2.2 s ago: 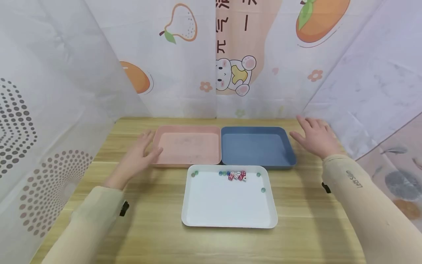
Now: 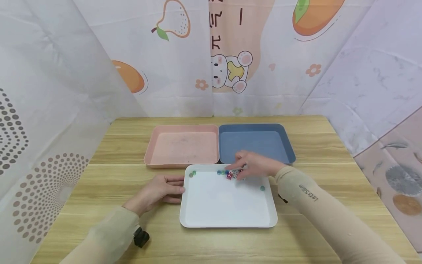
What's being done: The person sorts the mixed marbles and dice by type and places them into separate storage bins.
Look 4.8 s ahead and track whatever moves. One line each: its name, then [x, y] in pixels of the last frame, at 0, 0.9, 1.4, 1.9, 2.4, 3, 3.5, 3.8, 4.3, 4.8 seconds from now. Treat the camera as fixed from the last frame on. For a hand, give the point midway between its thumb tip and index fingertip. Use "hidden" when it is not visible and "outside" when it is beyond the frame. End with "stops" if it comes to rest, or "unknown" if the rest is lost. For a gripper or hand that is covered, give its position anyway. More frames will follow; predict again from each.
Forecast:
red die: [229, 176] [230, 176] [230, 176] [231, 176] [234, 166] [249, 145] [254, 139] [255, 140] stops
right hand: [230, 177] [229, 181] [229, 181] [229, 180] [233, 168] [248, 146] [254, 139] [255, 140] [255, 144] [255, 144]

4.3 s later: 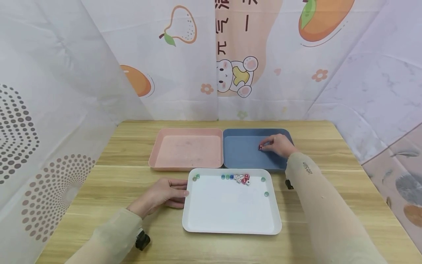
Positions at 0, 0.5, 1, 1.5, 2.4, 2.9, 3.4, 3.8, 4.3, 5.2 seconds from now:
right hand: [260, 148] [260, 149] [260, 149] [260, 147] [259, 151] [253, 160] [248, 170] [247, 178] [247, 183] [248, 185]

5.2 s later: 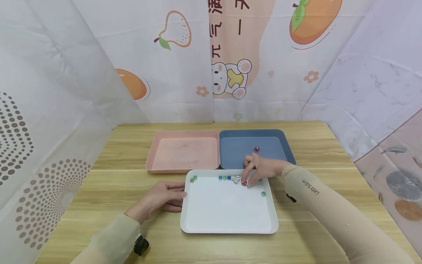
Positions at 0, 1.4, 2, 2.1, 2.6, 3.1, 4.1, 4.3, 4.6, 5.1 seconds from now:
white die: hidden [251, 184] [251, 184] [251, 185] [251, 185] [253, 173] [264, 152] stops
right hand: [245, 185] [248, 185] [251, 187] [251, 187] [251, 188] [251, 176] [264, 153] [264, 153] [265, 154] [268, 148]

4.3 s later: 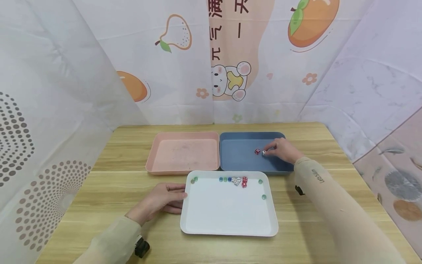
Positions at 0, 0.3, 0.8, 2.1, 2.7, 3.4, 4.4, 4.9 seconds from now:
olive green glass marble: [193, 181] [193, 181] [193, 181] [193, 181] [193, 181] [193, 181] [194, 178] [194, 167]
right hand: [264, 154] [265, 156] [268, 149] [270, 189] stops

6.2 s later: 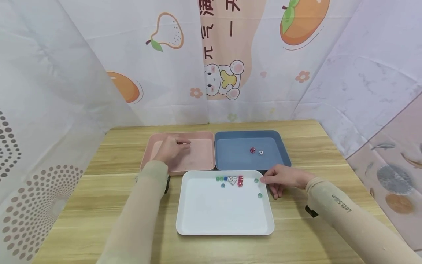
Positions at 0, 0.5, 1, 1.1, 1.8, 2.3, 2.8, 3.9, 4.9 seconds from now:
olive green glass marble: [188, 144] [189, 150] [188, 149] [188, 149] [211, 153] stops
light blue glass marble: [223, 186] [223, 186] [223, 186] [223, 186] [223, 186] [223, 186] [223, 186] [224, 191] [222, 195]
left hand: [187, 145] [189, 150] [188, 150] [188, 150] [192, 153] [215, 177] [223, 187] [226, 192] [223, 198]

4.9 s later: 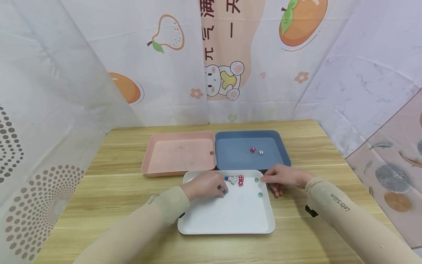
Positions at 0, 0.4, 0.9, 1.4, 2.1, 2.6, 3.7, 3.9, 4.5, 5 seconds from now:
light blue glass marble: [224, 192] [224, 192] [226, 192] [223, 185] [211, 166] [197, 156] [187, 145] [184, 147] [180, 150] [178, 151]
left hand: [224, 197] [224, 196] [225, 196] [223, 190] [212, 169] [198, 159] [186, 148] [184, 150] [179, 151] [178, 152]

